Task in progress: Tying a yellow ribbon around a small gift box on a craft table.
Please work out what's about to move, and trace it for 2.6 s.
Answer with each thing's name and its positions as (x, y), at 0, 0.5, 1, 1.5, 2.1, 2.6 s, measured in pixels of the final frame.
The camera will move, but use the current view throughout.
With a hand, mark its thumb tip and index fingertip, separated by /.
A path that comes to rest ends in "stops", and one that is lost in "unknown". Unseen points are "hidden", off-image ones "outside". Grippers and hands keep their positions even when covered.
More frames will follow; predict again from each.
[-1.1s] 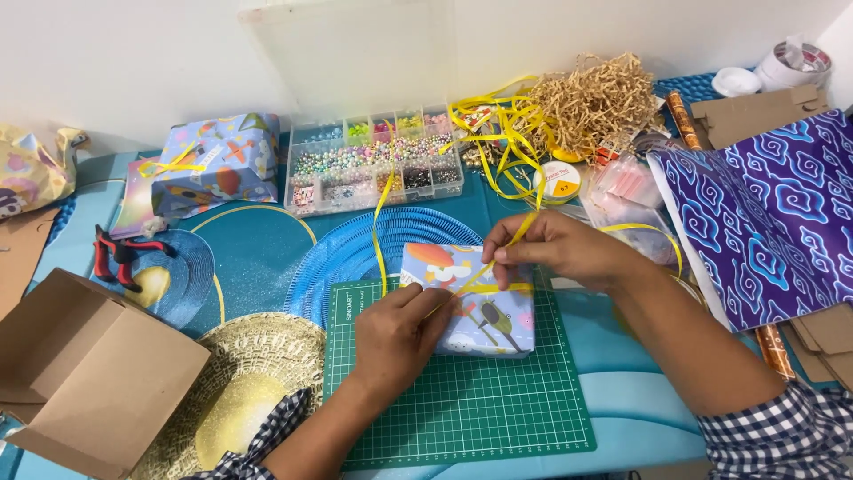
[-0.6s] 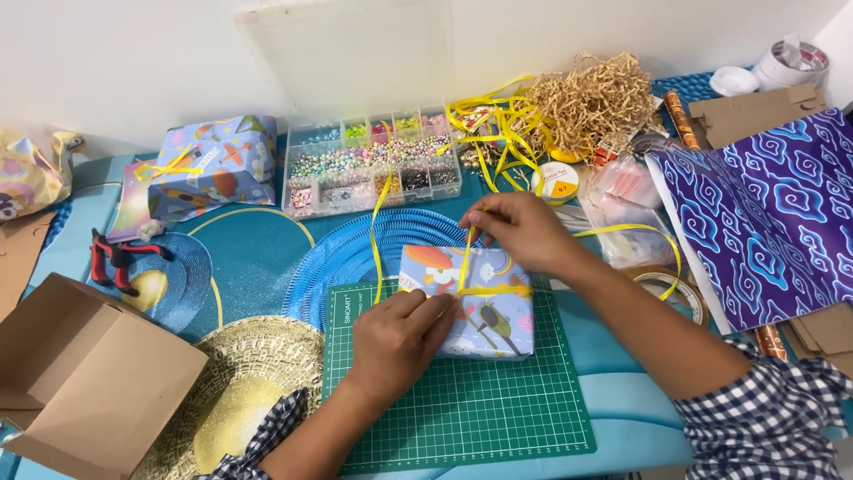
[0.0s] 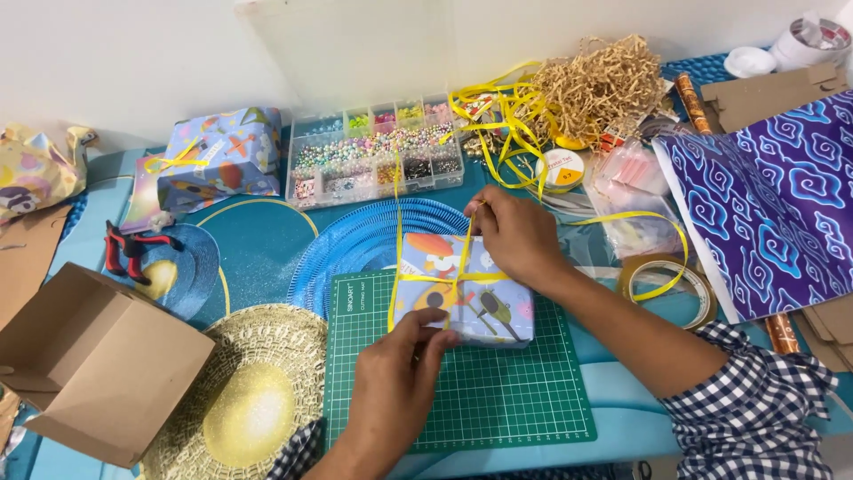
small gift box in blue patterned paper: (464, 289) (464, 289) (464, 289) (476, 285) (485, 305) (482, 318)
yellow ribbon length: (458, 279) (460, 281) (462, 279) (478, 269) (488, 283) (488, 295)
left hand: (449, 336)/(443, 319) (472, 392)/(472, 386) (485, 393)/(453, 353) (469, 370)/(449, 325) (446, 371)/(445, 368) (424, 345)/(421, 342)
right hand: (476, 205)/(471, 214) (475, 204)/(469, 215) (478, 211)/(473, 224) (480, 204)/(473, 220) (471, 214)/(466, 231) (464, 224)/(459, 239)

